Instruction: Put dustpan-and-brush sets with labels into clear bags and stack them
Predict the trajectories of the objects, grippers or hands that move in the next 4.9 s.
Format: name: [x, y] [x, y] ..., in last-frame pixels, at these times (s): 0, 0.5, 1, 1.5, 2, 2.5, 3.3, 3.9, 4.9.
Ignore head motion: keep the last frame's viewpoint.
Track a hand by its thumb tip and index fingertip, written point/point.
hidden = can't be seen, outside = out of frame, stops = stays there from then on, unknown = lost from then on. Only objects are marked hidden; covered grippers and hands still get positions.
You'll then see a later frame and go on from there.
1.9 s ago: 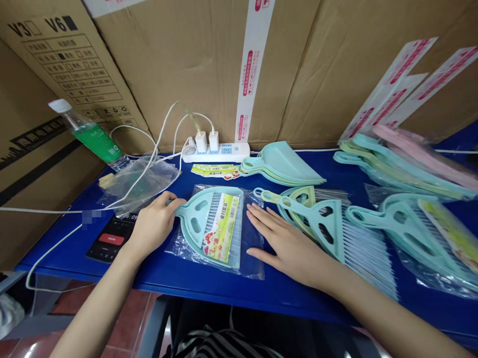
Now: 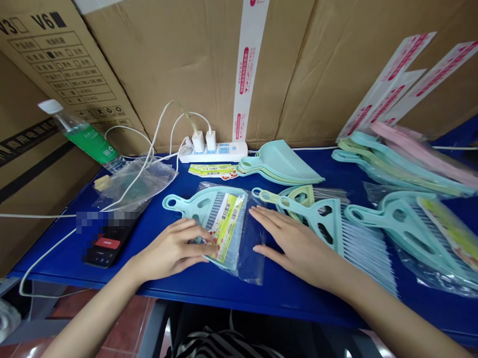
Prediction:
teal dustpan-and-brush set with label in clear bag: [217, 223] [220, 209] [221, 209] [219, 210] [222, 211] [226, 211] [230, 212] stops
left hand: [208, 256]/[220, 255] [184, 225]/[199, 236] [207, 252]/[219, 243] [181, 249]/[210, 252] [191, 252]/[205, 253] [189, 245]/[208, 250] [187, 236]/[205, 244] [189, 243]/[189, 252] [201, 243]/[201, 251]
right hand: [252, 243]/[244, 212] [264, 225]/[261, 234] [279, 217]/[262, 216] [282, 220]/[249, 218] [275, 227]/[256, 232] [279, 234]/[263, 251] [286, 240]/[268, 248] [272, 239]/[273, 251] [268, 268]/[275, 255]

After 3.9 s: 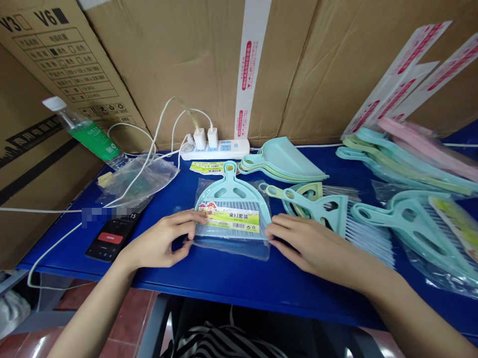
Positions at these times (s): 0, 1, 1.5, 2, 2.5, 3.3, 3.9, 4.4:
left hand: [190, 239]/[189, 248] [201, 239]/[202, 247] [200, 232]/[202, 242] [204, 231]/[205, 234] [202, 234]/[207, 233] [201, 230]/[206, 231] [198, 226]/[205, 227] [195, 222]/[205, 223]
right hand: [272, 237]/[274, 248] [268, 265]/[276, 252] [263, 242]/[272, 255] [264, 233]/[269, 240] [262, 242]/[267, 238] [262, 230]/[263, 226] [264, 224]/[270, 230] [263, 223]/[271, 228]

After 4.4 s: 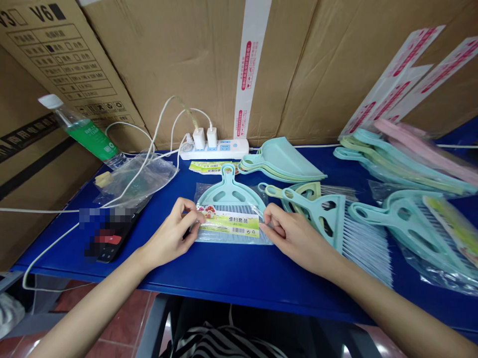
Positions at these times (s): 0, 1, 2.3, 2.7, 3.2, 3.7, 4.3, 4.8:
left hand: [195, 222]/[205, 222] [195, 230]/[218, 233] [205, 232]/[224, 229] [219, 233]/[227, 231] [220, 232]/[229, 229] [218, 233]/[227, 230] [215, 228]/[224, 231] [210, 225]/[216, 229]
right hand: [262, 222]/[270, 228] [267, 228]/[275, 233] [260, 233]/[237, 231] [250, 232]/[243, 239] [253, 230]/[239, 233] [259, 229]/[241, 235] [262, 229]/[235, 229] [259, 228]/[239, 233]

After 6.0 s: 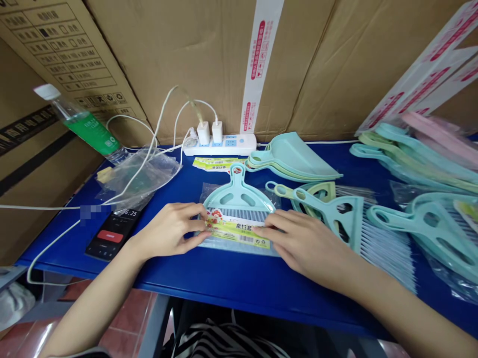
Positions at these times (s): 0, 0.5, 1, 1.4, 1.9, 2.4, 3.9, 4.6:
left hand: [211, 231]/[207, 237] [204, 221]/[202, 225] [202, 220]/[202, 223] [202, 220]/[202, 225] [201, 220]/[202, 225] [197, 222]/[203, 223] [216, 234]/[223, 242] [194, 223]/[200, 241]
right hand: [275, 233]/[257, 238] [279, 230]/[260, 238] [288, 229]/[272, 242] [293, 229]/[279, 243] [292, 228]/[285, 242] [290, 230]/[282, 242] [268, 239]/[257, 246] [290, 228]/[277, 247]

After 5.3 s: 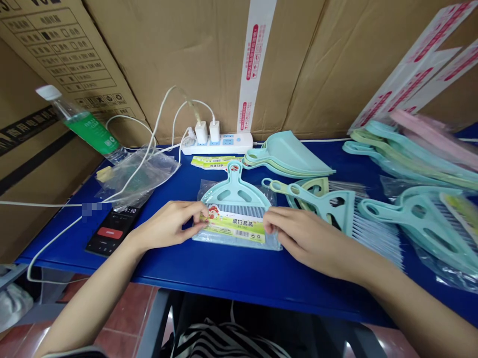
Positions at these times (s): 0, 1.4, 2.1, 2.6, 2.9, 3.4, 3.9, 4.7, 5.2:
left hand: [206, 222]/[207, 223] [197, 224]/[198, 228] [208, 229]/[218, 235] [216, 241]/[237, 237] [217, 242]/[234, 238] [216, 242]/[236, 238] [213, 233]/[232, 235] [218, 235]/[232, 231] [214, 230]/[225, 230]
right hand: [278, 224]/[275, 239] [274, 226]/[270, 225] [271, 222]/[262, 233] [258, 237]/[245, 236] [254, 238]/[248, 240] [264, 226]/[262, 226] [294, 189]/[345, 209] [267, 204]/[289, 223] [241, 242]/[237, 239]

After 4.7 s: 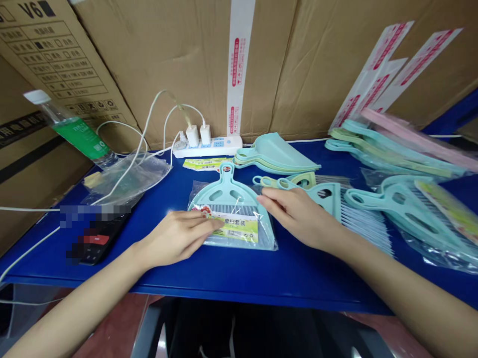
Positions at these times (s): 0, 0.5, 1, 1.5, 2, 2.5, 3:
left hand: [208, 232]/[223, 228] [205, 227]/[216, 227] [181, 231]/[188, 228] [178, 223]/[188, 218] [199, 200]/[189, 212] [194, 204]/[187, 205] [210, 229]/[197, 222]
right hand: [255, 195]/[278, 213] [232, 237]/[229, 235] [235, 232]/[229, 233] [242, 220]/[241, 226] [251, 211]/[277, 220] [249, 219]/[272, 220] [257, 185]/[255, 176]

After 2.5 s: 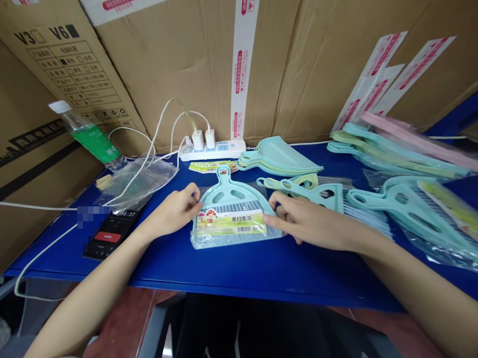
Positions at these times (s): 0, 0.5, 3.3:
teal dustpan-and-brush set with label in clear bag: [231, 211] [242, 207] [460, 205]
left hand: [202, 204]/[196, 205] [217, 226]/[205, 221] [226, 219]/[232, 200]
right hand: [255, 217]/[277, 218] [262, 185]/[260, 177] outside

